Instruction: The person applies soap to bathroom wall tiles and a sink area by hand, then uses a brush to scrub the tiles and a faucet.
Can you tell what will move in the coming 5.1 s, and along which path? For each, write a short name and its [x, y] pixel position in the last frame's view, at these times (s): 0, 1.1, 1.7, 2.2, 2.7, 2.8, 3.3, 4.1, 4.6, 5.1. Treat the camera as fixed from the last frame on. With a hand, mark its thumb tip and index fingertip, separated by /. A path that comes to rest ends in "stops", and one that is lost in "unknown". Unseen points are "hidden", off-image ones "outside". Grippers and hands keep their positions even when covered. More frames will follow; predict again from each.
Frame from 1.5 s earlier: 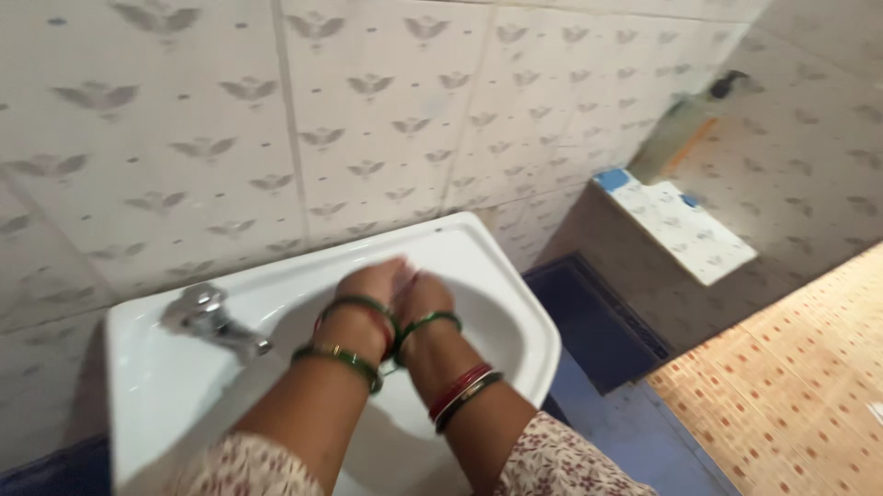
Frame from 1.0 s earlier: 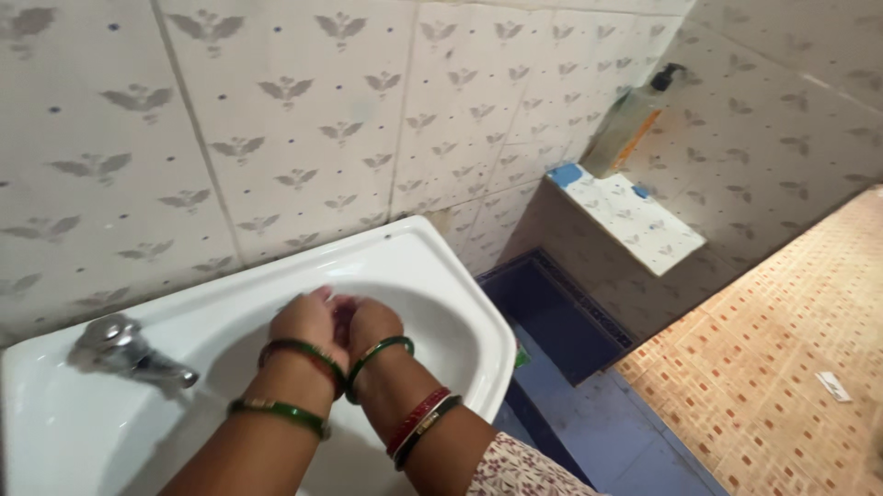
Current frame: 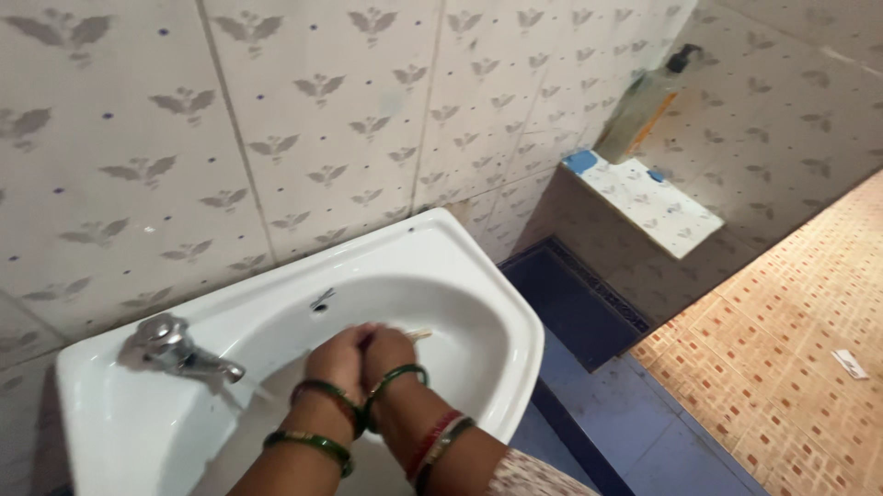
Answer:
left hand: [363, 320]/[377, 324] [284, 359]/[298, 356] [322, 327]/[325, 330] [179, 304]/[153, 329] [165, 343]/[204, 319] [164, 346]/[204, 325] [196, 310]/[179, 320] [248, 320]/[229, 298] [471, 250]/[458, 223] [696, 209]/[680, 194]
right hand: [373, 319]/[353, 336] [297, 352]/[282, 367] [323, 335]/[310, 339] [231, 367]/[249, 363] [229, 374]/[248, 364] [230, 373]/[249, 363] [229, 363]/[248, 353] [258, 357]/[278, 351] [475, 255]/[470, 223] [674, 217]/[668, 197]

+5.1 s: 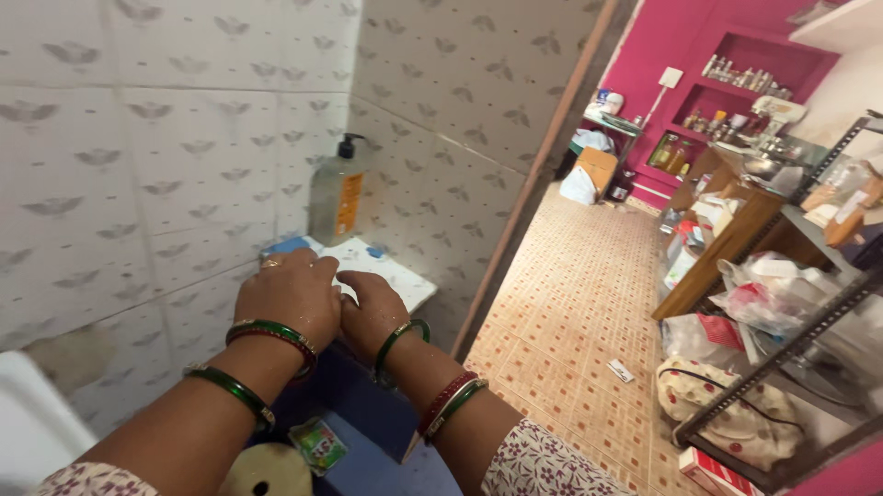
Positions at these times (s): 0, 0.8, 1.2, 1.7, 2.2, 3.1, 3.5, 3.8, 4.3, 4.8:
small blue soap piece: [375, 251] [375, 251] [375, 251] [398, 268] hidden hidden hidden hidden [294, 254] [294, 254]
left hand: [336, 292]/[326, 277] [382, 279]/[369, 256] [388, 288]/[383, 259] [392, 279]/[393, 278] [388, 285]/[393, 280] [309, 241]/[315, 241] [317, 243]/[317, 243] [337, 252]/[339, 234] [139, 324]/[127, 310] outside
right hand: [341, 298]/[341, 276] [385, 289]/[389, 275] [389, 293]/[391, 281] [394, 299]/[391, 285] [398, 297]/[404, 281] [357, 287]/[359, 278] [359, 268]/[358, 267] [359, 246]/[348, 247] [157, 318]/[132, 332] outside

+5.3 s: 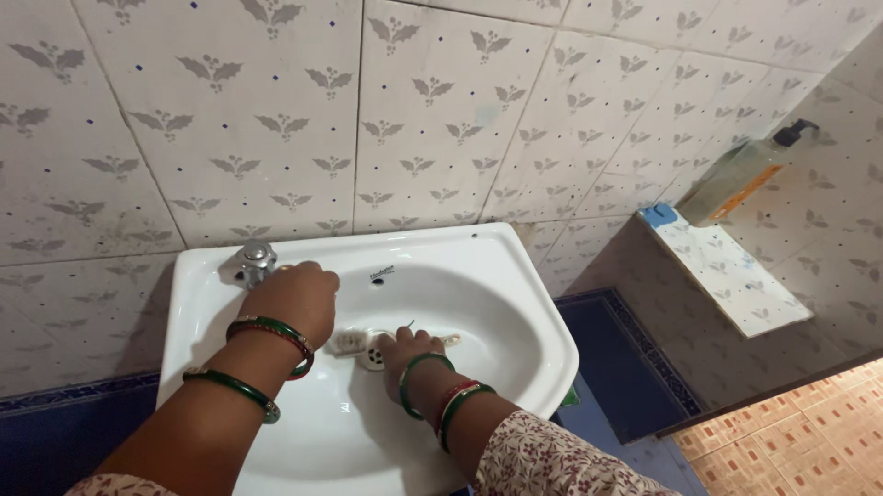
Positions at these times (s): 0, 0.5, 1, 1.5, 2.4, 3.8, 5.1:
white scrub brush with green string: [386, 340] [337, 353] [339, 329] [403, 333] [346, 335] [363, 314] [602, 243]
left hand: [321, 295]/[325, 296] [262, 283]/[285, 266] [280, 266]/[252, 266] [329, 346]/[339, 341] [289, 269]/[257, 266] [287, 254]/[274, 260] [565, 245]/[580, 225]
right hand: [395, 379]/[389, 350] [345, 364]/[343, 364] [339, 352]/[325, 333] [366, 361]/[354, 344] [337, 349]/[340, 343] [322, 334]/[320, 327] [607, 257]/[605, 257]

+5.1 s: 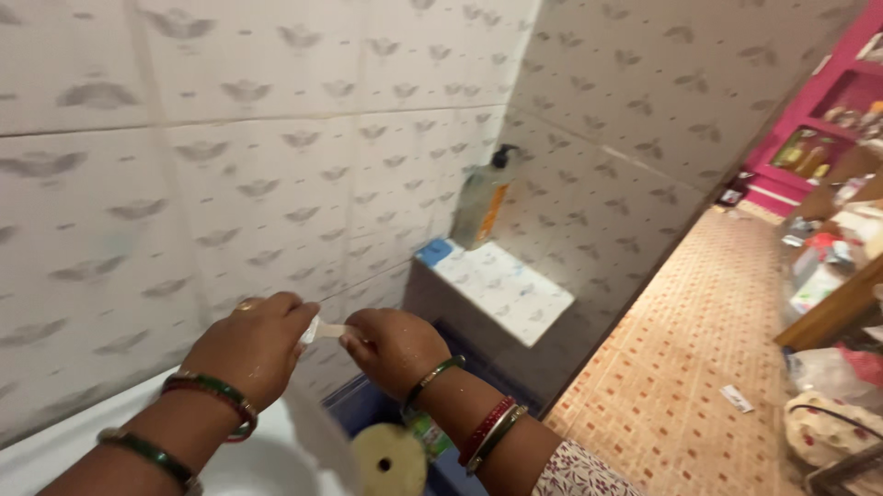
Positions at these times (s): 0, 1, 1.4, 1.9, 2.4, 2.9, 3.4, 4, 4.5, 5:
white scrub brush with green string: [331, 331] [523, 293] [538, 287] [531, 291] [525, 294] [471, 302] [486, 310] [526, 321] [559, 323] [547, 327]
left hand: [298, 343]/[314, 310] [481, 334]/[467, 312] [488, 345]/[464, 310] [490, 346]/[465, 314] [488, 345]/[464, 312] [492, 347]/[467, 321] [491, 344]/[466, 323] [490, 347]/[466, 321] [492, 344]/[465, 318] [493, 341]/[464, 329]
right hand: [345, 341]/[351, 336] [531, 299]/[529, 306] [542, 287]/[554, 302] [533, 296]/[544, 317] [537, 306]/[544, 312] [484, 301]/[494, 320] [498, 313]/[506, 334] [539, 326]/[544, 350] [566, 329]/[571, 352] [555, 330]/[566, 359]

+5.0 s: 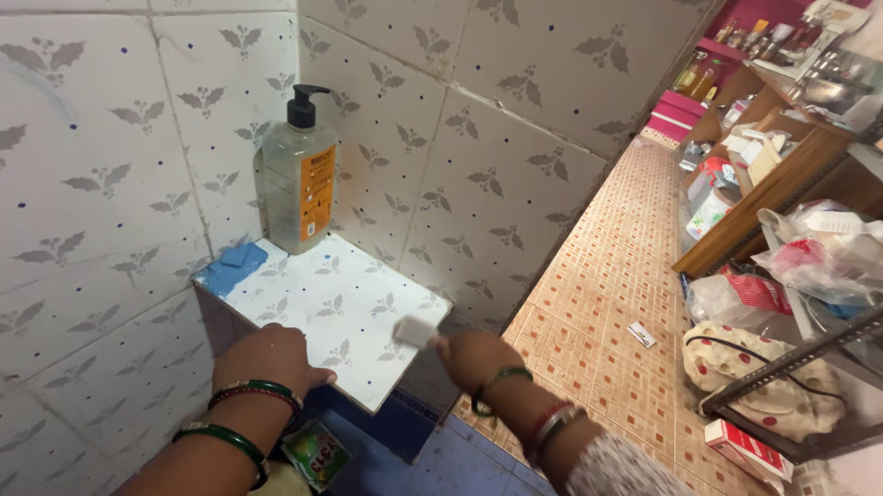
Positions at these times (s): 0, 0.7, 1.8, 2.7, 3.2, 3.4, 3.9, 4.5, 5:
white scrub brush with green string: [421, 335] [295, 329] [267, 293] [337, 272] [351, 245] [334, 232] [359, 248] [345, 238] [331, 294]
clear pump bottle with orange label: [299, 183] [299, 183] [299, 183] [307, 174] [267, 184] [255, 196] [262, 201] [257, 205] [284, 190]
left hand: [332, 383]/[292, 365] [273, 379]/[278, 373] [208, 343]/[204, 346] [326, 217]/[279, 176] [291, 211]/[231, 190] [278, 228]/[211, 208] [286, 229]/[223, 206] [282, 235]/[219, 211] [310, 215]/[252, 191]
right hand: [429, 342]/[450, 373] [314, 329]/[340, 347] [287, 293]/[315, 311] [351, 279]/[366, 297] [359, 250]/[373, 271] [339, 230]/[354, 250] [370, 250]/[389, 273] [361, 258]/[370, 257] [347, 293]/[363, 313]

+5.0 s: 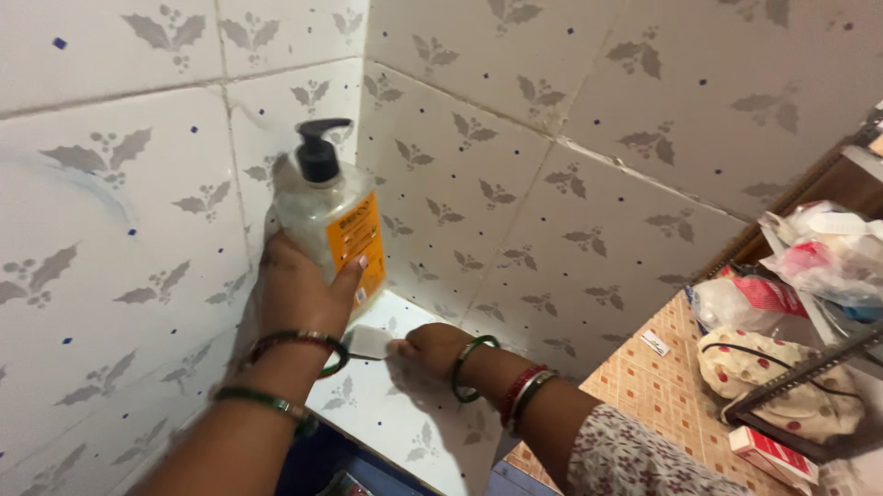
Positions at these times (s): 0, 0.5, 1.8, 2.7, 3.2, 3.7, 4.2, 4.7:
white scrub brush with green string: [375, 344] [397, 363] [343, 333] [344, 337] [358, 340] stops
clear pump bottle with orange label: [333, 238] [365, 236] [358, 238] stops
left hand: [362, 265]/[293, 239] [376, 279]/[319, 247] [288, 358]/[261, 332] [290, 363]/[279, 339] [311, 334]/[311, 325] [308, 339]/[311, 324] [307, 337]/[311, 325] [290, 354]/[311, 310]
right hand: [396, 344]/[410, 363] [418, 367]/[436, 387] [360, 341]/[372, 360] [364, 344]/[373, 363] [377, 348]/[386, 371] [375, 351]/[385, 373] stops

